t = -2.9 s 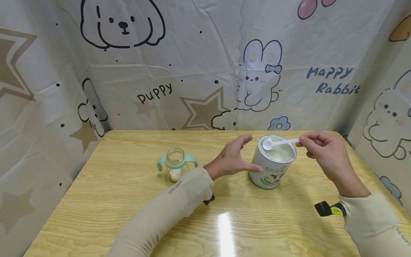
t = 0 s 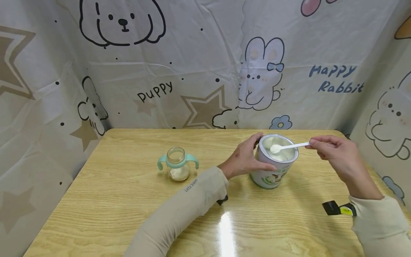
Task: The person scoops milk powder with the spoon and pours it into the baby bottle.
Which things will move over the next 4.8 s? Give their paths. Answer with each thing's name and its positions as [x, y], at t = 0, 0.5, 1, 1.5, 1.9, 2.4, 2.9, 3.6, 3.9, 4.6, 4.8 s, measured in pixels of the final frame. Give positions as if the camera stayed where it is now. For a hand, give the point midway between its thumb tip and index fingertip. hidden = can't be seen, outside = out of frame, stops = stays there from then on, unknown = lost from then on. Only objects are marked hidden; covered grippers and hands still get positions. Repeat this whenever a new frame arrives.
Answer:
white plastic measuring spoon: [290, 146] [290, 142] [288, 139] [284, 138] [280, 137] [273, 136] [263, 136] [249, 135] [243, 136] [232, 136] [229, 136]
left hand: [270, 151] [257, 146] [244, 145] [236, 144] [230, 143] [221, 143] [209, 142] [198, 143] [193, 144] [184, 148] [183, 149]
right hand: [306, 141] [306, 138] [304, 136] [300, 134] [296, 133] [289, 131] [279, 130] [265, 128] [260, 127] [247, 127] [244, 127]

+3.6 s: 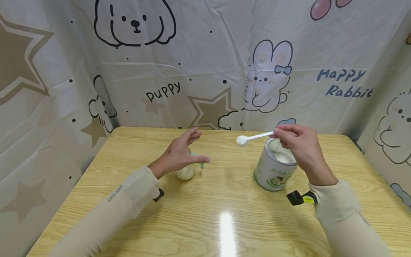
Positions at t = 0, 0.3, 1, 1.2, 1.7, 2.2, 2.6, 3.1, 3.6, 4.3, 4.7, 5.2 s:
white plastic measuring spoon: [256, 136] [250, 137] [238, 136] [235, 136] [228, 136] [218, 137] [210, 138] [200, 141] [194, 146] [194, 150] [194, 150] [198, 147]
left hand: [204, 143] [199, 144] [190, 147] [189, 148] [188, 151] [187, 153] stops
right hand: [272, 130] [266, 129] [254, 129] [250, 129] [242, 128] [233, 129] [225, 130] [215, 133] [207, 138] [205, 148] [206, 148] [212, 143]

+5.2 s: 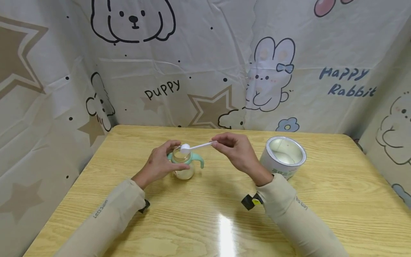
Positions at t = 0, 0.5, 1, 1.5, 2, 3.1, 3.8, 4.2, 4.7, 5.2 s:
white plastic measuring spoon: [198, 146] [203, 144] [208, 143] [214, 142] [219, 142] [233, 140] [245, 137] [251, 136] [259, 136] [266, 137]
right hand: [212, 143] [217, 139] [223, 138] [228, 136] [234, 137] [249, 134] [261, 132] [267, 131] [275, 131] [283, 132]

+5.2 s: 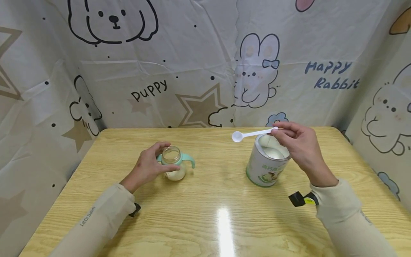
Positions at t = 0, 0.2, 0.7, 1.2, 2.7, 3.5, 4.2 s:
white plastic measuring spoon: [254, 133] [257, 133] [265, 132] [272, 133] [287, 139] [282, 143] [278, 147]
right hand: [270, 128] [273, 128] [282, 129] [288, 129] [303, 136] [295, 138] [286, 140]

